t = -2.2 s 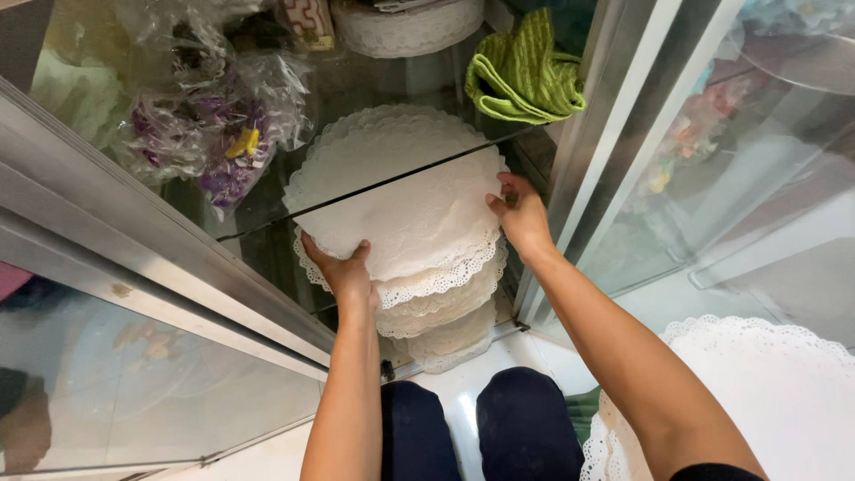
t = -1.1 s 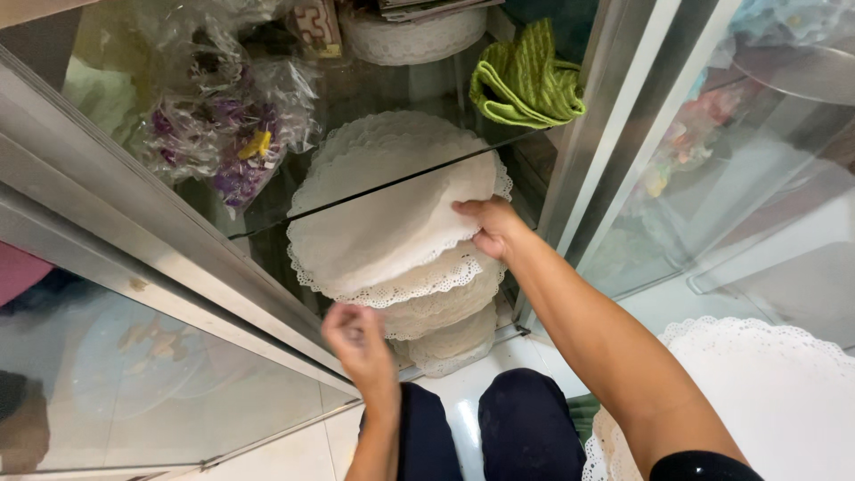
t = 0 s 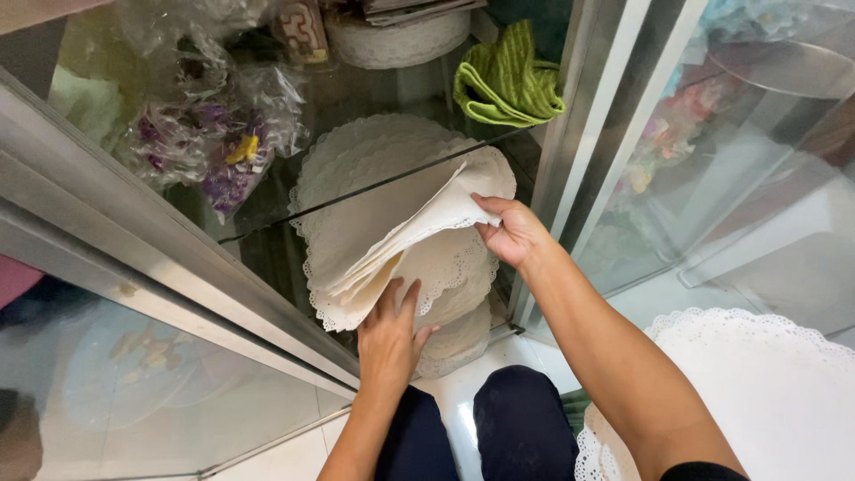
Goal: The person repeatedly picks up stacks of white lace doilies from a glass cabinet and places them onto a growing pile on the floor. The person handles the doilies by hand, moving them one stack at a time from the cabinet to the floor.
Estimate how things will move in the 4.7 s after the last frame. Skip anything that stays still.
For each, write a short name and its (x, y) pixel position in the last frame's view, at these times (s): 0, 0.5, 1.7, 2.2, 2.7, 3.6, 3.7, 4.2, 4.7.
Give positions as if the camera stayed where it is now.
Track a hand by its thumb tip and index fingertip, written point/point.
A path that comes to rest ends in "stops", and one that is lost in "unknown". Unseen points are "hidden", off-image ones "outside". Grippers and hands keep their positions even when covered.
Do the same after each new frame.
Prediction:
stack of white lace doilies: (398, 234) (403, 232) (414, 237) (531, 287) (843, 422) outside outside outside outside
left hand: (433, 328)/(419, 285) (396, 286)/(400, 263) (351, 298)/(327, 283) (440, 346)/(414, 313) (617, 435)/(584, 368) outside/(616, 438) outside/(643, 416) (673, 453)/(622, 368) (511, 370)/(480, 327)
right hand: (476, 202)/(471, 194) (477, 214)/(471, 207) (496, 245)/(509, 216) (626, 319)/(623, 273) outside outside outside outside (807, 431)/(830, 378)

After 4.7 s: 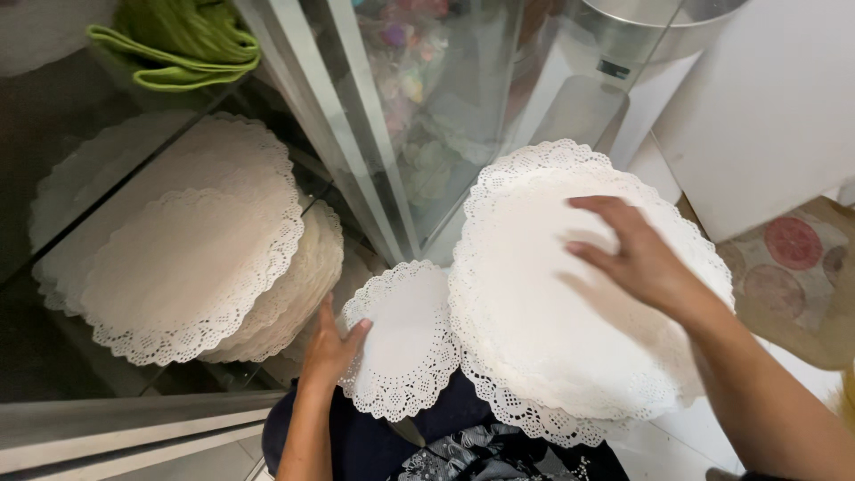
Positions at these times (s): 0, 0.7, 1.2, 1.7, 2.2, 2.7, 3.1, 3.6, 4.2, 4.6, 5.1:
small white lace doily: (399, 339) (360, 359) (528, 273) (543, 285) (528, 269) stops
stack of white lace doilies: (184, 243) (184, 243) (184, 243) (184, 243) (184, 243) (184, 243) (183, 244) (181, 231) (177, 233) (190, 224) (216, 258)
left hand: (370, 323)/(329, 300) (341, 358)/(329, 294) (466, 265)/(439, 206) (484, 270)/(473, 226) (440, 266)/(424, 224) (173, 326)/(107, 320) (173, 341)/(100, 340) (140, 308)/(81, 295) (176, 280)/(116, 267) (162, 322)/(187, 303) (145, 343)/(140, 344)
right hand: (568, 248)/(569, 199) (416, 281)/(391, 200) (577, 224)/(592, 229) (583, 242)/(593, 217) (587, 229)/(596, 193) (318, 221)/(311, 190) (283, 207)/(291, 179) (270, 180)/(277, 169) (241, 203)/(240, 172) (252, 198)/(255, 171) (290, 222)/(282, 179)

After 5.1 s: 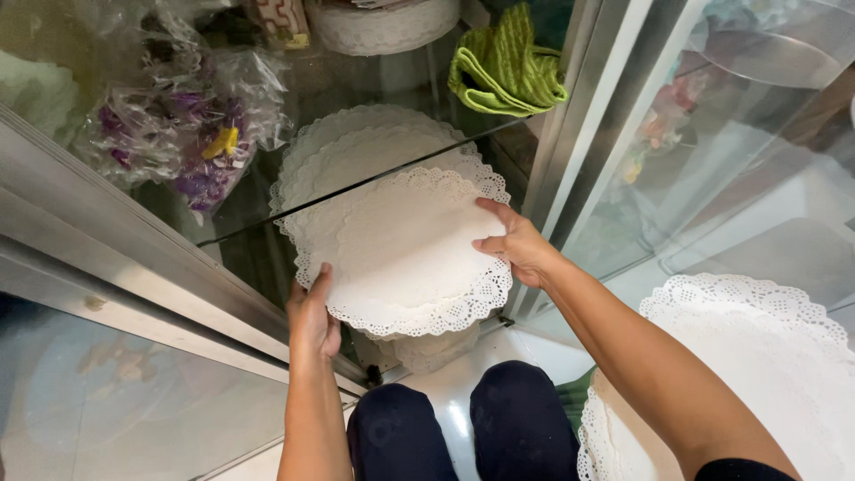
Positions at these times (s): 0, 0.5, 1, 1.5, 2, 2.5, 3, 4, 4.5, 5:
stack of white lace doilies: (398, 240) (435, 257) (502, 292) (738, 405) (758, 433) (771, 438) (725, 393) stops
left hand: (319, 281)/(310, 279) (366, 308)/(350, 287) (421, 347)/(399, 315) (611, 393)/(594, 359) (637, 397)/(612, 340) (650, 391)/(631, 332) (621, 378)/(589, 317) (328, 251)/(293, 242) (331, 227)/(278, 231) (329, 239)/(278, 237)
right hand: (476, 240)/(483, 200) (515, 259)/(506, 214) (595, 300)/(587, 252) (852, 477)/outside outside outside (724, 368)/(726, 318) (463, 173)/(477, 158) (447, 170)/(467, 154) (449, 164)/(461, 168)

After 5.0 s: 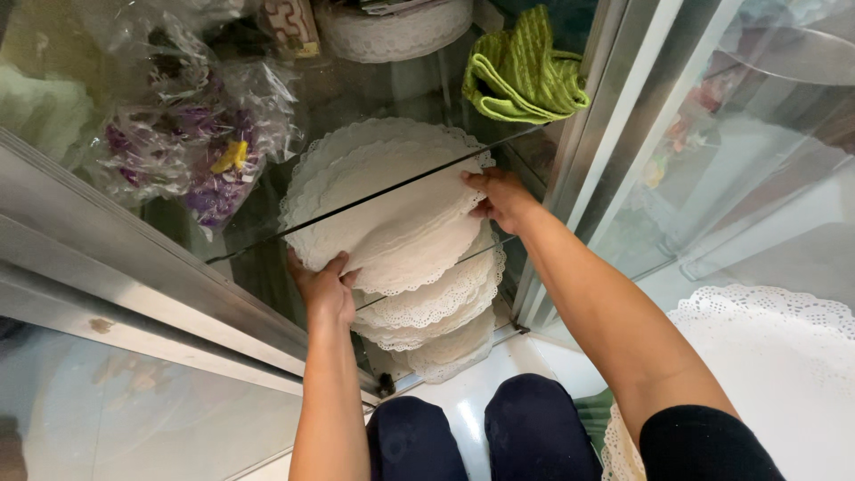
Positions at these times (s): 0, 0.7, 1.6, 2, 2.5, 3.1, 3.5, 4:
stack of white lace doilies: (387, 211) (397, 229) (473, 302) (629, 378) (821, 472) (813, 467) (771, 452) (771, 452)
left hand: (343, 251)/(292, 248) (340, 291)/(335, 293) (421, 356)/(399, 327) (527, 434)/(504, 395) (664, 434)/(652, 400) (669, 419)/(646, 377) (590, 393)/(573, 346) (378, 292)/(342, 272)
right hand: (464, 173)/(476, 175) (463, 191)/(462, 186) (557, 296)/(551, 262) (757, 434)/(744, 373) outside outside (786, 420)/(800, 365) (496, 218)/(497, 202)

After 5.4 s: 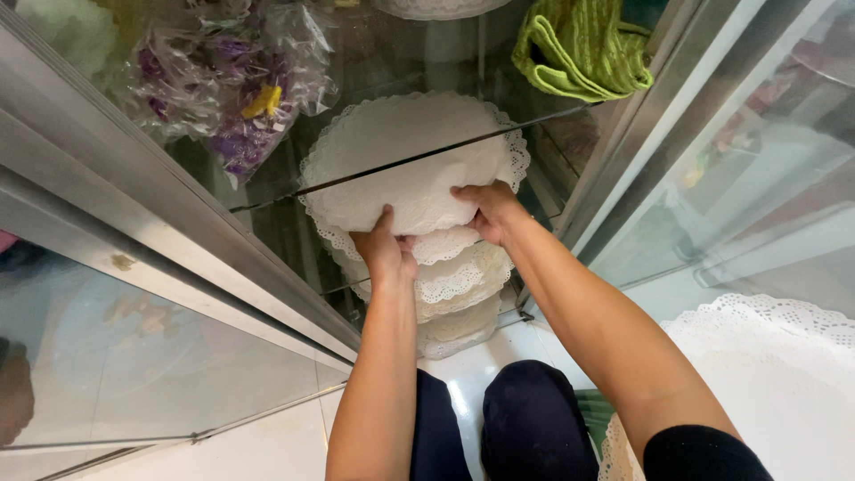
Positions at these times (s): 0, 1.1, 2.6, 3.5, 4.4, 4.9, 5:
stack of white lace doilies: (407, 171) (410, 187) (418, 210) (581, 341) (854, 480) (827, 470) (823, 467)
left hand: (385, 209)/(361, 217) (393, 239)/(362, 237) (395, 284)/(376, 279) (540, 430)/(509, 395) (738, 466)/(714, 407) (732, 453)/(696, 388) (728, 448)/(686, 381)
right hand: (452, 191)/(472, 186) (478, 201)/(496, 204) (490, 224)/(501, 200) (724, 446)/(726, 377) outside outside outside

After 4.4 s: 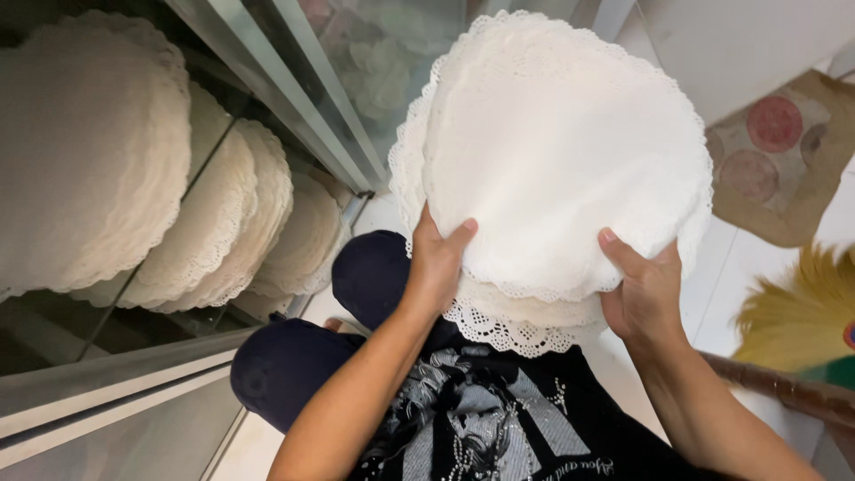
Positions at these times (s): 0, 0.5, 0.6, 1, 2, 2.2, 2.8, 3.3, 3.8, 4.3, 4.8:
stack of white lace doilies: (564, 160) (553, 159) (550, 159) (396, 160) stops
stack of white lace doilies: (80, 158) (80, 158) (80, 158) (80, 158) (126, 154) (133, 156) (125, 158) (117, 164) (114, 172) (153, 200) (168, 198)
left hand: (481, 216)/(454, 182) (473, 210)/(438, 176) (468, 209)/(429, 177) (411, 226)/(386, 193) (42, 270)/outside (29, 264)/outside outside outside/(37, 264) (70, 257)/(58, 267) (111, 273)/(92, 278) (120, 272)/(103, 272)
right hand: (598, 232)/(638, 192) (595, 242)/(634, 200) (629, 251)/(658, 222) (675, 187)/(708, 154) (144, 90)/(159, 52) (149, 84)/(171, 53) (118, 111)/(158, 89) (93, 152)/(117, 137) (72, 114)/(152, 122) (119, 115)/(132, 118) (195, 153)/(187, 126)

